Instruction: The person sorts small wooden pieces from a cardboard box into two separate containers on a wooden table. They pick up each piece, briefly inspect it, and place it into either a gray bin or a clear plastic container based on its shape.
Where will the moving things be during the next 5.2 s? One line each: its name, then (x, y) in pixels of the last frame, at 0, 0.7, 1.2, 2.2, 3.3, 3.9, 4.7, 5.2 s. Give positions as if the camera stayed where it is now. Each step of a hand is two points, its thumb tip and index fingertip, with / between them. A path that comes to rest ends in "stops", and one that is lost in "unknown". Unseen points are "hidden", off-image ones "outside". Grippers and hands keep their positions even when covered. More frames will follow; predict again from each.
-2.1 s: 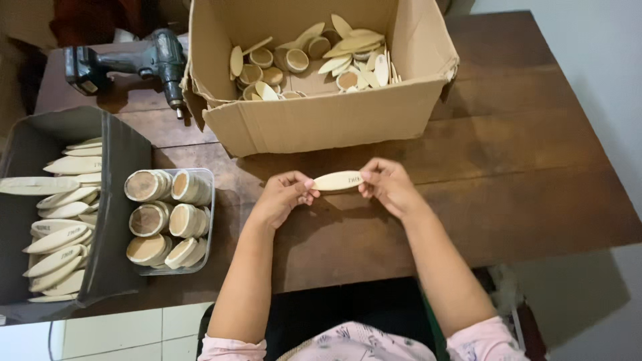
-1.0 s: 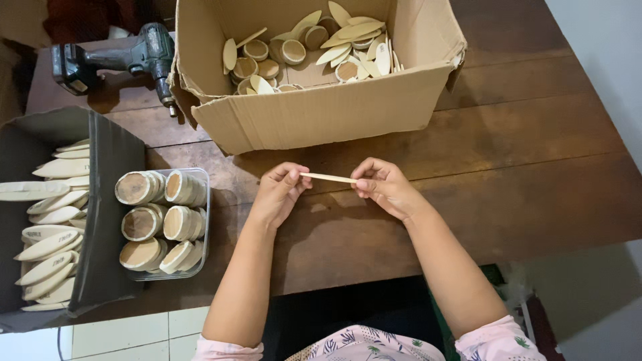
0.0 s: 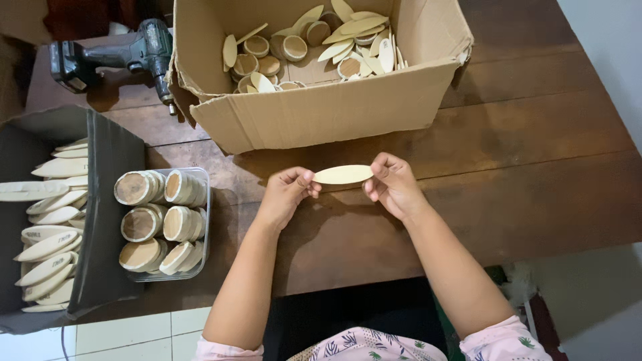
surfboard-shaped wooden piece: (343, 174) (342, 175) (343, 175) (276, 207) hidden hidden (53, 199) (53, 199)
left hand: (310, 172)/(316, 177) (312, 171)/(316, 179) (312, 168)/(319, 181) (240, 208)/(239, 198) (44, 186)/(38, 184) (127, 113)/(127, 98) (302, 44)/(299, 45) (306, 49)/(306, 44)
right hand: (372, 163)/(374, 171) (366, 161)/(369, 172) (366, 160)/(367, 173) (361, 193)/(356, 193) (364, 207)/(362, 206) (363, 207)/(358, 211) (317, 35)/(318, 34) (316, 56)/(321, 54)

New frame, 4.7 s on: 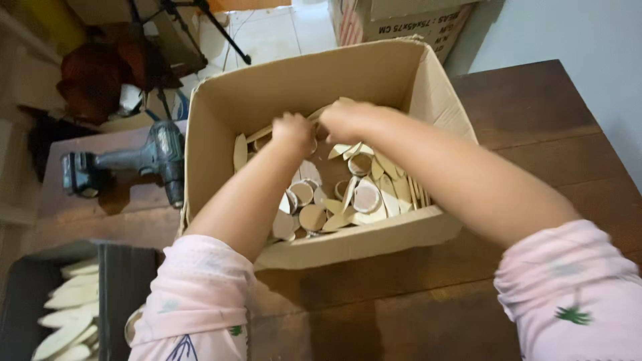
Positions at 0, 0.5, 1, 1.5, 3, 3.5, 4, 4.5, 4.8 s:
round wooden disc: hidden hidden (336, 192) (365, 310) (351, 310) (353, 302) (361, 307) (352, 306) (345, 312)
left hand: (311, 138)/(308, 138) (315, 149)/(315, 142) (324, 200)/(323, 169) (354, 318)/(354, 291) (337, 309)/(346, 293) (337, 296)/(341, 279) (351, 310)/(357, 293) (343, 301)/(350, 287) (338, 308)/(338, 294)
right hand: (327, 144)/(328, 139) (326, 156)/(330, 150) (357, 207)/(344, 177) (381, 318)/(373, 290) (360, 320)/(357, 320) (365, 313)/(372, 293) (375, 291)/(375, 291) (363, 301)/(367, 291) (357, 320)/(368, 294)

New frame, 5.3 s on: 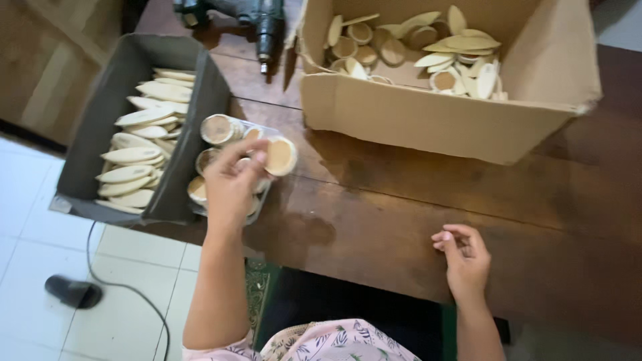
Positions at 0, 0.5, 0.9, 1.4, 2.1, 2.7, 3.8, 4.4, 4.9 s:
round wooden disc: (279, 155) (250, 137) (251, 141) hidden hidden hidden (249, 138) stops
surfboard-shaped wooden piece: (434, 60) (434, 60) (434, 60) (434, 60) (434, 60) hidden (421, 173) (408, 183) (399, 181)
left hand: (264, 153)/(266, 144) (254, 144)/(242, 131) (258, 153)/(244, 150) (277, 146)/(255, 137) (460, 73)/(455, 80) (418, 73)/(413, 70) (388, 162)/(398, 158) (381, 177)/(392, 174) (376, 179)/(389, 176)
right hand: (445, 233)/(445, 229) (441, 230)/(437, 227) (442, 228)/(439, 227) (438, 232)/(436, 228) (517, 123)/(497, 124) (447, 56)/(446, 59) (456, 178)/(455, 164) (437, 181)/(435, 173) (431, 180)/(421, 182)

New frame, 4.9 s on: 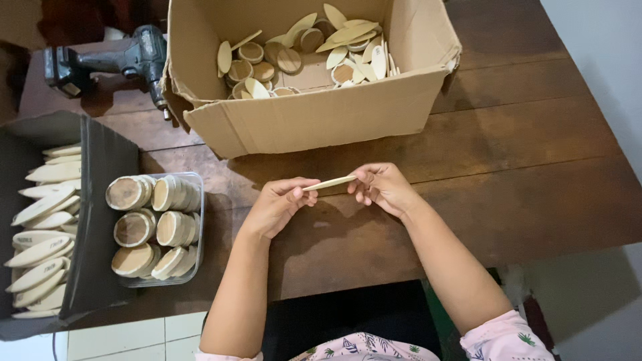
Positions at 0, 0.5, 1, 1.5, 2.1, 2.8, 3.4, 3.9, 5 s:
surfboard-shaped wooden piece: (329, 183) (331, 179) (327, 179) (331, 175) (338, 183) (301, 187) (5, 203) (56, 174) (59, 154)
left hand: (303, 190)/(316, 182) (300, 183)/(307, 172) (295, 176)/(300, 170) (302, 174)/(304, 175) (309, 178)/(312, 198) (263, 190)/(273, 211) outside outside (316, 60)/(313, 62)
right hand: (357, 172)/(350, 177) (359, 176)/(354, 168) (355, 184)/(355, 174) (358, 168)/(360, 171) (361, 164)/(364, 185) (379, 195)/(374, 203) (390, 201)/(386, 209) (391, 200)/(387, 205) (349, 70)/(347, 76)

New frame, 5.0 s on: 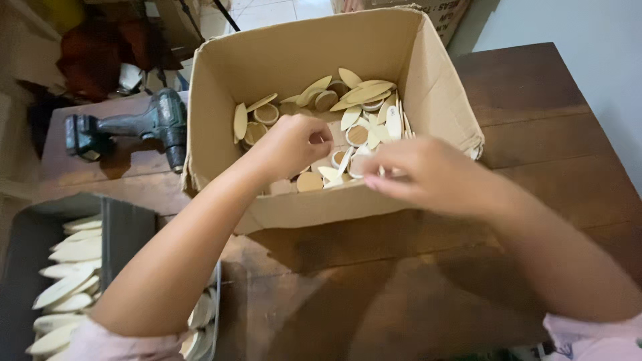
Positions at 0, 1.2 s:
left hand: (333, 149)/(330, 148) (329, 118)/(329, 124)
right hand: (370, 182)/(368, 183) (346, 115)/(347, 113)

